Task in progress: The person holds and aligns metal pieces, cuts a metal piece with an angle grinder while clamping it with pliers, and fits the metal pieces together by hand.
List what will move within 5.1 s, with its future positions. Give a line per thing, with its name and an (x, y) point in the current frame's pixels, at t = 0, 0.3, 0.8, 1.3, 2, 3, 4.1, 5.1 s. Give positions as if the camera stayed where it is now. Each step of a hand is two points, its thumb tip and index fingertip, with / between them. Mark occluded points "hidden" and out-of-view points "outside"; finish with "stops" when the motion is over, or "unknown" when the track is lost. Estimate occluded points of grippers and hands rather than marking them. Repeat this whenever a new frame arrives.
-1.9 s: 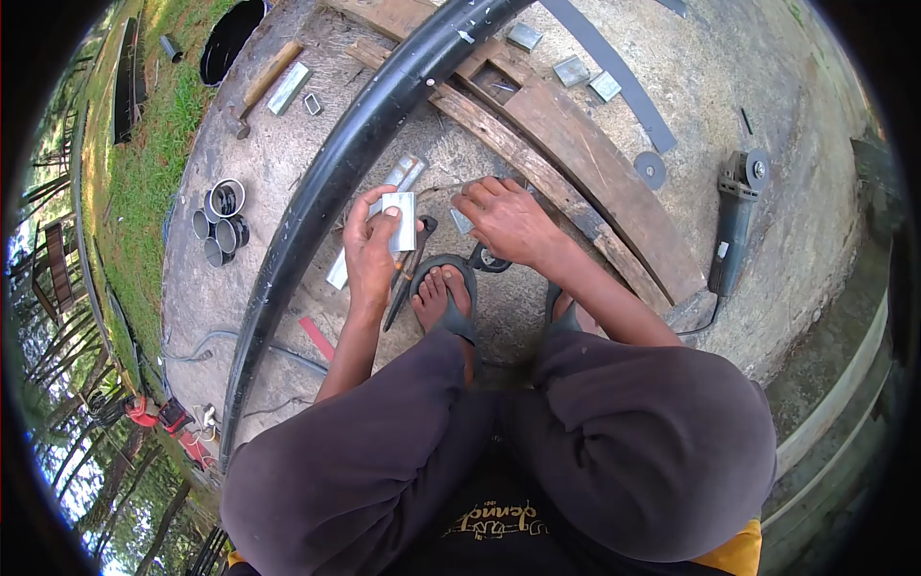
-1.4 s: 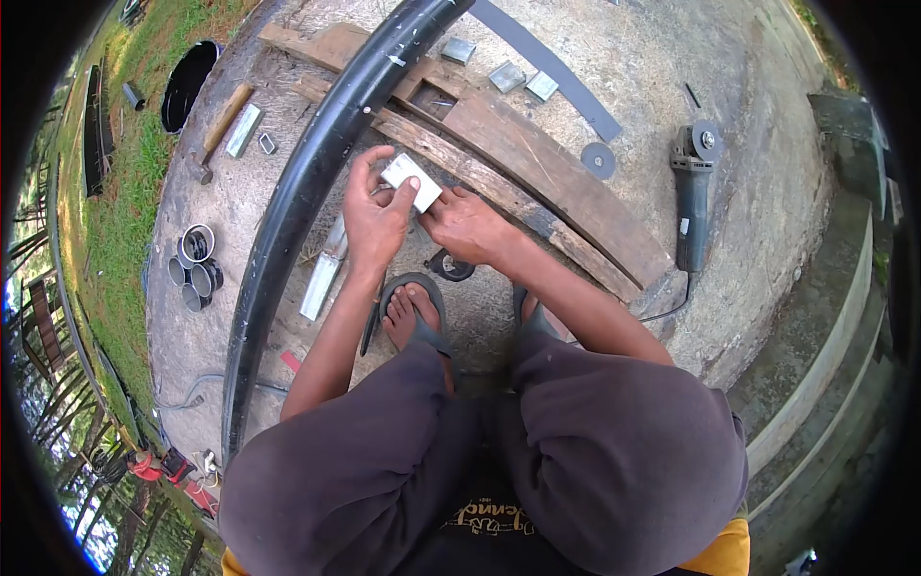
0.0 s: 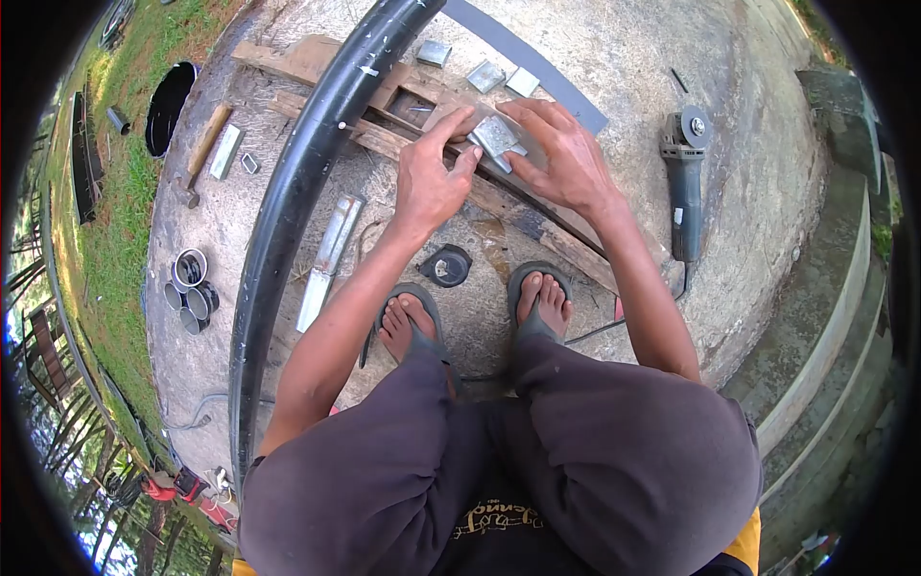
longer rectangular metal tube piece: (502, 151) (525, 167) (525, 169) (527, 167) (536, 165) (536, 157) (530, 161) (540, 155)
short square metal piece: (492, 135) (524, 157) (524, 161) (526, 162) stops
loose black cutting disc: (589, 153) (589, 153) (589, 153) (589, 153) hidden (599, 152) (552, 141) (556, 177)
left hand: (474, 151)/(470, 109) (504, 195)/(499, 149) (501, 199)/(497, 151) (516, 170)/(505, 144) (513, 166)/(506, 149) (516, 170)/(503, 173) (521, 169)/(513, 182) (520, 170)/(514, 181)
right hand: (508, 157)/(506, 109) (520, 182)/(525, 136) (526, 182)/(518, 141) (523, 184)/(521, 139) (540, 188)/(545, 141) (598, 156)/(611, 145) (553, 151)/(567, 151) (568, 189)/(577, 183)

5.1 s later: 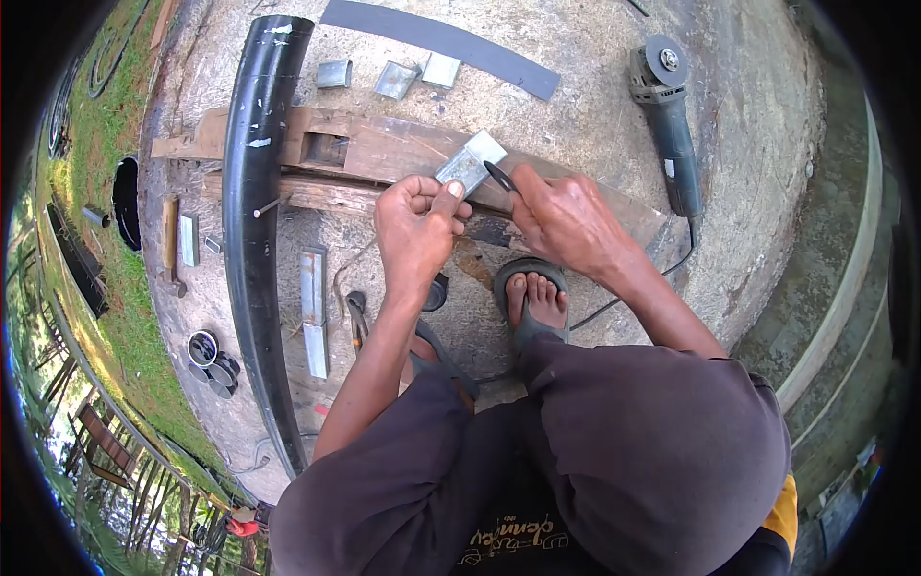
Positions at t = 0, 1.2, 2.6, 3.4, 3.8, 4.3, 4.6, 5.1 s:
longer rectangular metal tube piece: (476, 158) (473, 183) (426, 271) (420, 241) (426, 236) (422, 238) (421, 230) (424, 222)
short square metal piece: (462, 173) (452, 172) (340, 261) stops
loose black cutting disc: (502, 179) (535, 262) stops
long-handled pliers: (358, 321) hidden (368, 344) (386, 302) (389, 292) (395, 288) (394, 273) (395, 262)
left hand: (458, 184)/(455, 198) (462, 193)/(435, 158) (385, 361)/(378, 354) (403, 312)/(391, 306) (405, 306)/(397, 301) (409, 305)/(413, 277) (407, 281)/(410, 266) (410, 267)/(393, 249)
right hand: (518, 193)/(526, 182) (542, 207)/(541, 169) (471, 234)/(434, 201) (464, 202)/(427, 179) (469, 199)/(434, 175) (464, 205)/(428, 184) (461, 199)/(427, 177) (566, 116)/(588, 73)

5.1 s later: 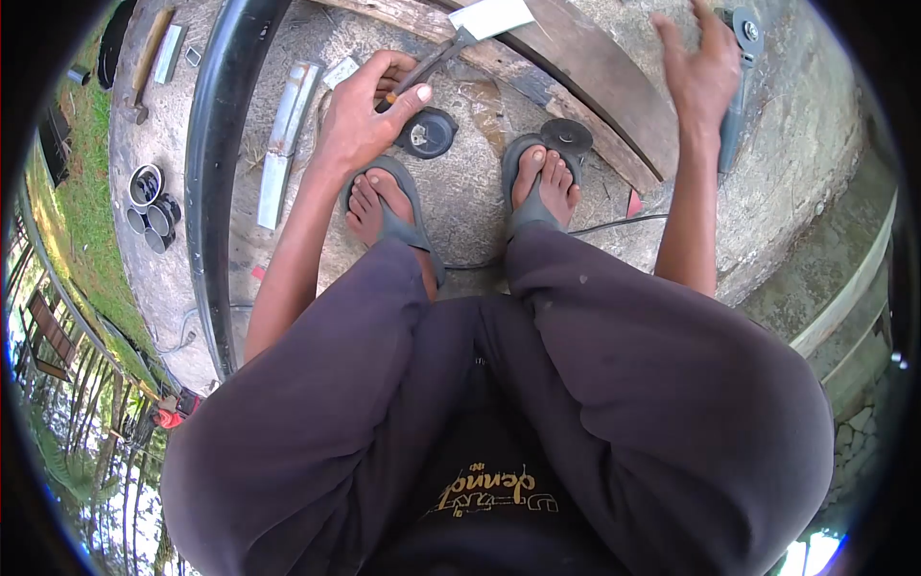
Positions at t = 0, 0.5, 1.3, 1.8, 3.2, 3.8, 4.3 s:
longer rectangular metal tube piece: (491, 17) (483, 15) outside outside outside outside outside
long-handled pliers: (417, 73) (413, 75) (364, 105) (364, 105) (392, 90) (421, 67) (433, 72)
corded angle grinder: (738, 79) (729, 75) (566, 48) (645, 56) (660, 67) (635, 50) (628, 36)
left hand: (427, 93)/(411, 74) (415, 97)/(392, 69) (578, 257)/(598, 198) (595, 215)/(598, 173) (419, 105)/(389, 68) (428, 83)/(417, 83) (443, 83)/(433, 92)
right hand: (651, 15)/outside (699, 68)/(740, 87) (617, 101)/(475, 30) (734, 90)/(619, 26) (623, 81)/(647, 54) (617, 79)/(642, 10) (606, 60)/(624, 1)

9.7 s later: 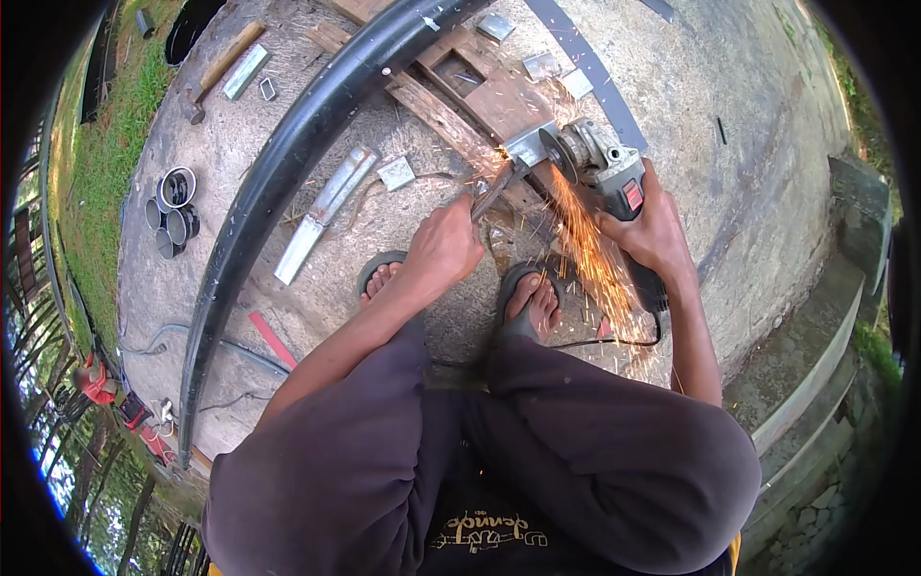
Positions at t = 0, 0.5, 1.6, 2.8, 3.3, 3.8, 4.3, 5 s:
long-handled pliers: (481, 206) (480, 207) (477, 203) (454, 197) stops
corded angle grinder: (625, 200) (623, 197) (626, 176) (633, 208) (631, 207) (629, 207) (629, 206) (630, 199)
left hand: (473, 220)/(462, 217) (473, 222)/(462, 216) (464, 217)/(457, 203) (437, 202)/(438, 194) (433, 196)/(434, 188) stops
right hand: (607, 218)/(635, 160) (606, 213)/(633, 150) (604, 192)/(631, 133) (619, 231)/(640, 171) (618, 230)/(642, 170) (617, 231)/(642, 174) (615, 229)/(638, 169) (615, 222)/(637, 157)

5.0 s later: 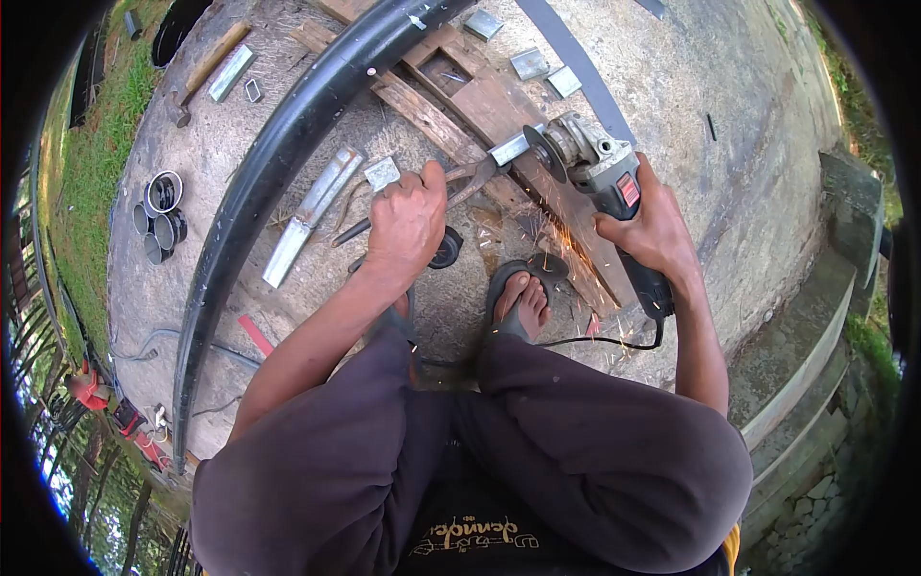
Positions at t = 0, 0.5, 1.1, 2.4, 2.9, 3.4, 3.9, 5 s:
left hand: (417, 198)/(422, 189) (423, 200)/(425, 195) (427, 200)/(427, 200) (464, 221)/(448, 232) (449, 226)/(444, 229) (452, 227)/(445, 231) (450, 228)/(447, 233) (450, 234)/(453, 237)

